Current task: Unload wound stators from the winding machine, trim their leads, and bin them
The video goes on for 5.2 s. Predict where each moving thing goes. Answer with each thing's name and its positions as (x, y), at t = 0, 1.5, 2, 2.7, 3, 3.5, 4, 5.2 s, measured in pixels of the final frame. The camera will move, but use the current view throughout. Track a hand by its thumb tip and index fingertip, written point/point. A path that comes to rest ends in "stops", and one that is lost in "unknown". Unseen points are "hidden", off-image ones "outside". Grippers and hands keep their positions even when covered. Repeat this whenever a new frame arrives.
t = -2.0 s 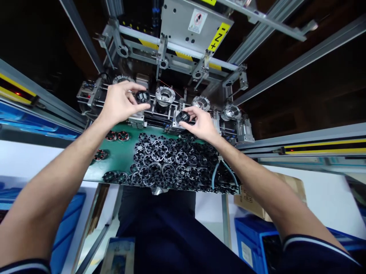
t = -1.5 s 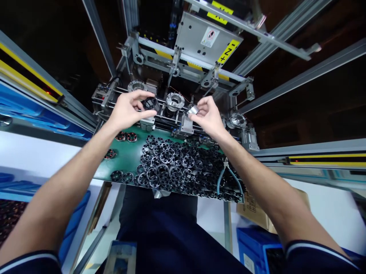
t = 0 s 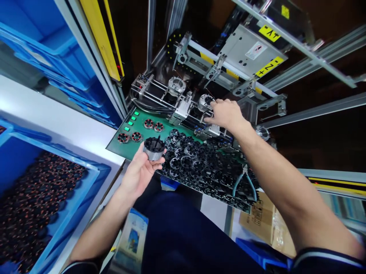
unwound stator with black insulator: (154, 148) (177, 82) (179, 79) stops
unwound stator with black insulator: (140, 157) (140, 157) (126, 157) (220, 128) (220, 119) (256, 133) (294, 178) (249, 125)
unwound stator with black insulator: (150, 161) (150, 161) (146, 163) (274, 145) (253, 139) (291, 153) (337, 196) (286, 139)
left hand: (147, 152)/(155, 146) (143, 163)/(140, 152) (131, 161)/(125, 150) (224, 141)/(220, 122) (225, 128)/(222, 117) (272, 140)/(252, 123) (332, 196)/(288, 164) (258, 137)/(248, 121)
right hand: (194, 121)/(202, 102) (169, 97)/(175, 75) (148, 167)/(145, 159) (264, 150)/(270, 138) (251, 140)/(256, 135) (306, 157)/(293, 147) outside/(327, 175) (284, 143)/(288, 133)

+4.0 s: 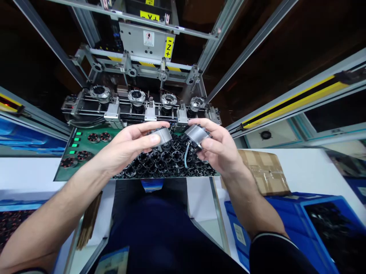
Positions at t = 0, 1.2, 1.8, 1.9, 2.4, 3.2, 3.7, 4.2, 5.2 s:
unwound stator with black insulator: (162, 136) (159, 106) (151, 105) (150, 115) (122, 134) (100, 159) (99, 153) (170, 92) (167, 98)
unwound stator with black insulator: (196, 135) (195, 104) (204, 92) (204, 93) (203, 98) (199, 103) stops
left hand: (167, 139)/(167, 127) (165, 113)/(161, 103) (156, 111)/(151, 101) (154, 120)/(151, 108) (126, 133)/(122, 126) (95, 162)/(101, 153) (99, 157)/(112, 152) (96, 102)/(94, 90) (104, 108)/(96, 87)
right hand: (198, 142)/(189, 123) (190, 109)/(194, 99) (197, 95)/(205, 83) (198, 96)/(205, 84) (197, 106)/(198, 96) (199, 116)/(197, 99) (100, 170)/(69, 137) (167, 99)/(171, 89) (172, 117)/(168, 96)

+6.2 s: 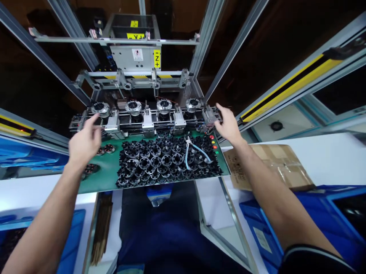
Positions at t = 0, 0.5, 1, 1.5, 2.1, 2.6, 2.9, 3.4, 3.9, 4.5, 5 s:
copper-wound stator: (83, 175) (78, 177) (64, 193) (118, 207) (136, 217) (148, 219) (145, 212) (142, 220) (136, 213) (142, 212) (116, 222)
blue-handled wire cutters: (193, 150) (193, 150) (193, 150) (192, 148) (211, 185) (173, 213) (173, 208) (177, 206) (164, 230) (164, 224) (164, 204)
left hand: (101, 129)/(96, 115) (81, 181)/(78, 179) (79, 194)/(70, 195) (123, 210)/(125, 209) (147, 224)/(136, 225) (160, 227)/(152, 224) (154, 222)/(147, 220) (141, 234)/(152, 222) (143, 221)/(148, 210) (148, 216)/(151, 211) (118, 228)/(122, 220)
right hand: (216, 122)/(216, 106) (221, 159)/(216, 152) (223, 159)/(218, 151) (194, 147)/(194, 146) (198, 198)/(202, 183) (152, 222)/(155, 222) (162, 231)/(169, 229) (162, 228)/(168, 230) (160, 238)/(150, 225) (159, 229)/(150, 224) (163, 213)/(160, 206)

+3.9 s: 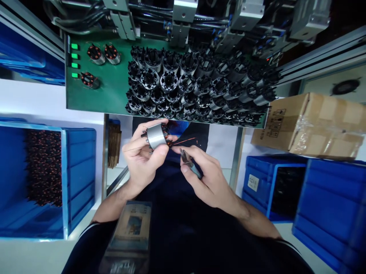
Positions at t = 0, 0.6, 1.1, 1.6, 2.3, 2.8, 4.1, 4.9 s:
copper-wound stator: (157, 137) (162, 139) (129, 144) outside (85, 190) hidden hidden hidden
copper-wound stator: (90, 80) (90, 80) (90, 80) (90, 80) (90, 80) (90, 80) (148, 152) (149, 144)
blue-handled wire cutters: (190, 162) (185, 156) (177, 139) (185, 139) (174, 139) hidden (204, 137) (217, 135)
left hand: (167, 147)/(173, 137) (172, 144)/(173, 140) (128, 149)/(132, 144) outside/(4, 217) (84, 193)/(85, 192) (47, 162)/(49, 150) (164, 159)/(153, 157) (152, 162)/(163, 150)
right hand: (183, 168)/(172, 153) (178, 159)/(168, 153) (174, 147)/(170, 141) (180, 146)/(183, 142) (168, 147)/(173, 140) unknown

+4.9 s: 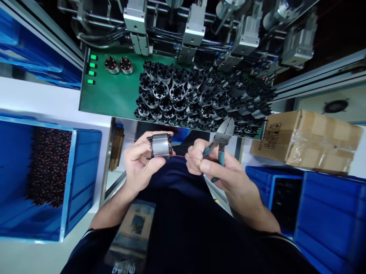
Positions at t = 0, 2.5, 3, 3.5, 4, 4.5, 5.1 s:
copper-wound stator: (162, 145) (86, 178) hidden hidden hidden hidden hidden
copper-wound stator: (112, 65) (112, 65) (112, 65) (104, 72) (108, 93) (151, 147) (160, 144)
blue-handled wire cutters: (221, 141) (171, 148) (164, 154) (185, 152) (195, 149) (214, 151) (225, 145)
left hand: (165, 161)/(172, 152) (89, 180)/(86, 185) (66, 179)/(71, 171) (107, 79)/(109, 69) (115, 96)/(106, 100) (168, 158)/(158, 155) (163, 165)/(157, 156)
right hand: (195, 163)/(196, 165) (164, 154)/(169, 147) (159, 159)/(161, 151) (179, 155)/(178, 149) (184, 148)/(179, 147) (158, 160)/(160, 155) (193, 172)/(196, 172)

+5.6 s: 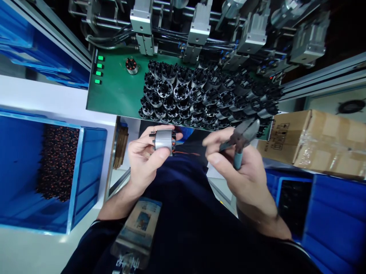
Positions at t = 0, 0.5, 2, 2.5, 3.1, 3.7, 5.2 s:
copper-wound stator: (164, 142) (166, 143) (49, 167) (90, 171) hidden hidden hidden
copper-wound stator: (132, 66) (132, 66) (132, 66) (132, 66) (132, 66) (130, 70) (166, 137)
blue-handled wire cutters: (240, 139) (191, 165) (191, 149) (163, 152) (172, 150) (197, 153) (224, 135)
left hand: (168, 150)/(167, 150) (172, 154)/(172, 147) (64, 163)/(62, 162) (90, 177)/(94, 174) (59, 176)/(70, 171) (132, 79)/(132, 71) (162, 152)/(172, 143)
right hand: (206, 156)/(207, 149) (181, 166)/(172, 156) (182, 155)/(187, 151) (155, 161)/(164, 155) (165, 157)/(169, 152) (190, 157)/(188, 153) (195, 162)/(198, 161)

